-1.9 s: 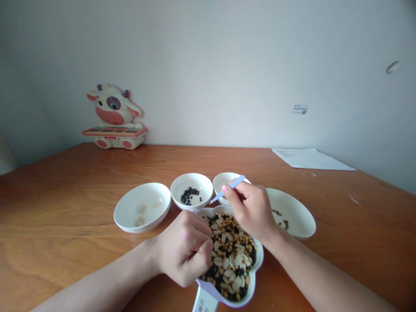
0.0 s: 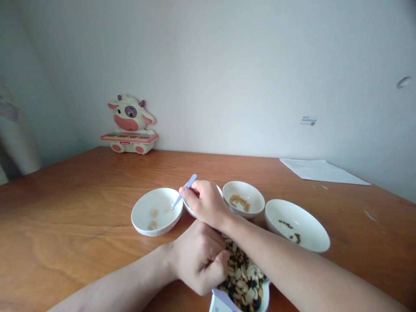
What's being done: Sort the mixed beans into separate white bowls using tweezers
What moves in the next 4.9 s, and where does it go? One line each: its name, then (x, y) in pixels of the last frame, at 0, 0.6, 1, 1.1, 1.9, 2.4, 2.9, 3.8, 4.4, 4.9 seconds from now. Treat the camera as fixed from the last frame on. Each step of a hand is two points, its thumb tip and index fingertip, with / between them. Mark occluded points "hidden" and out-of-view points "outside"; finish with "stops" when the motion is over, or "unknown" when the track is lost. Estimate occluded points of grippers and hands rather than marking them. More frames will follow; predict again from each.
lavender tweezers: (185, 191) (197, 182) (234, 179) (244, 179) (228, 213) (229, 214) (228, 215) (213, 185) (232, 203) (233, 215)
left hand: (228, 262)/(207, 266) (225, 258)/(206, 264) (226, 258)/(206, 260) (227, 256)/(207, 260) (231, 247)/(220, 272) (232, 245)/(222, 272) (232, 246)/(221, 273) (230, 254)/(206, 266) (227, 253)/(206, 268) (220, 231)/(216, 258)
right hand: (181, 189)/(195, 202) (194, 180)/(205, 196) (230, 177)/(241, 197) (239, 179)/(251, 198) (225, 217)/(238, 231) (226, 217)/(241, 227) (226, 215)/(239, 227) (207, 181)/(218, 201) (228, 199)/(234, 215) (229, 218)/(242, 231)

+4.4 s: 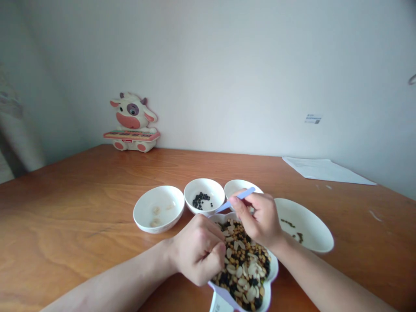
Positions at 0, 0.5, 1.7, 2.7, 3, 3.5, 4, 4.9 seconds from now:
lavender tweezers: (233, 200) (234, 213) (238, 218) (234, 219) (240, 207) (239, 193) (240, 194) (232, 215)
left hand: (228, 250)/(207, 265) (222, 228)/(217, 255) (222, 229)/(216, 257) (225, 230)/(218, 260) (225, 232)/(219, 260) (229, 235)/(219, 265) (228, 236)/(219, 264) (229, 239)/(219, 265)
right hand: (230, 196)/(235, 212) (231, 215)/(244, 228) (234, 221)/(254, 229) (232, 223)/(249, 230) (235, 211)/(250, 226) (236, 192)/(246, 212) (237, 195)/(247, 213) (227, 221)/(239, 232)

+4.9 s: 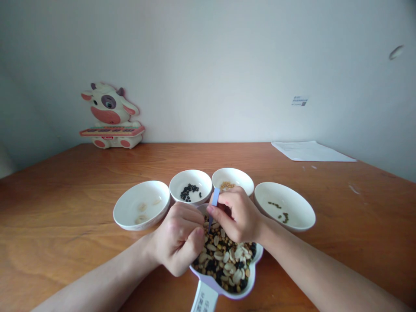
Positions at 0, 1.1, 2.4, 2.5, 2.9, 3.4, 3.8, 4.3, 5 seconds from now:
lavender tweezers: (214, 205) (214, 213) (210, 216) (211, 214) (214, 210) (225, 181) (222, 178) (213, 206) (210, 213)
right hand: (208, 211)/(222, 221) (208, 218)/(223, 229) (206, 221)/(214, 229) (206, 219)/(214, 229) (208, 213)/(216, 226) (222, 179)/(218, 188) (218, 178)/(222, 195) (209, 209)/(215, 221) (205, 220)/(214, 227)

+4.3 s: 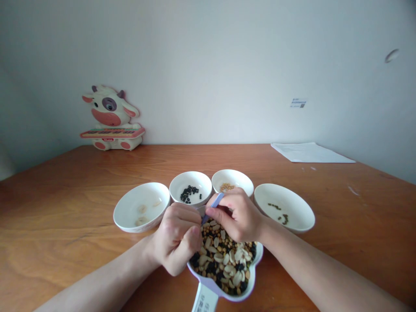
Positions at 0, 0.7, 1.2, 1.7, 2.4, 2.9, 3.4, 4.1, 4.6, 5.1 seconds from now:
lavender tweezers: (213, 207) (210, 214) (210, 214) (215, 204) (219, 184) (211, 211) stops
right hand: (209, 210)/(215, 222) (205, 222)/(213, 229) (205, 220)/(215, 230) (210, 206)/(213, 219) (217, 183)/(227, 202) (205, 218)/(210, 226) (204, 219)/(211, 228) (205, 217)/(213, 225) (204, 217)/(213, 225) (205, 220)/(207, 227)

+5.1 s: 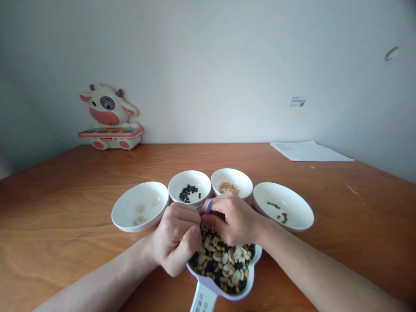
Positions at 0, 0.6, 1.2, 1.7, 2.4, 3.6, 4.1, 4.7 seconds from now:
lavender tweezers: (207, 212) (209, 215) (210, 215) (211, 213) (211, 213) (213, 207) (217, 185) (211, 210)
right hand: (204, 219)/(206, 226) (207, 225)/(207, 230) (206, 224)/(212, 233) (206, 223)/(211, 231) (207, 220)/(210, 228) (209, 210)/(217, 224) (213, 184)/(212, 195) (207, 215)/(208, 223)

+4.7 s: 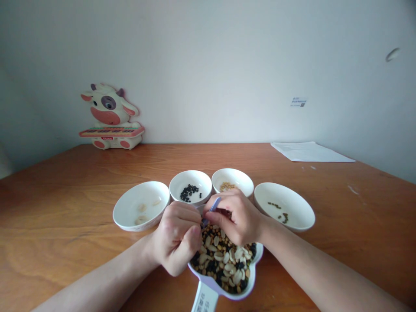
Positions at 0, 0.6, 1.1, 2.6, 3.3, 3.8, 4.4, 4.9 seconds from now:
lavender tweezers: (213, 210) (210, 214) (210, 214) (209, 212) (212, 210) (209, 213) (224, 181) (222, 189)
right hand: (208, 215)/(209, 223) (204, 221)/(208, 230) (204, 222)/(208, 230) (205, 219)/(208, 228) (205, 218)/(208, 226) (205, 219)/(206, 228) (218, 182)/(214, 192) (217, 190)/(215, 199)

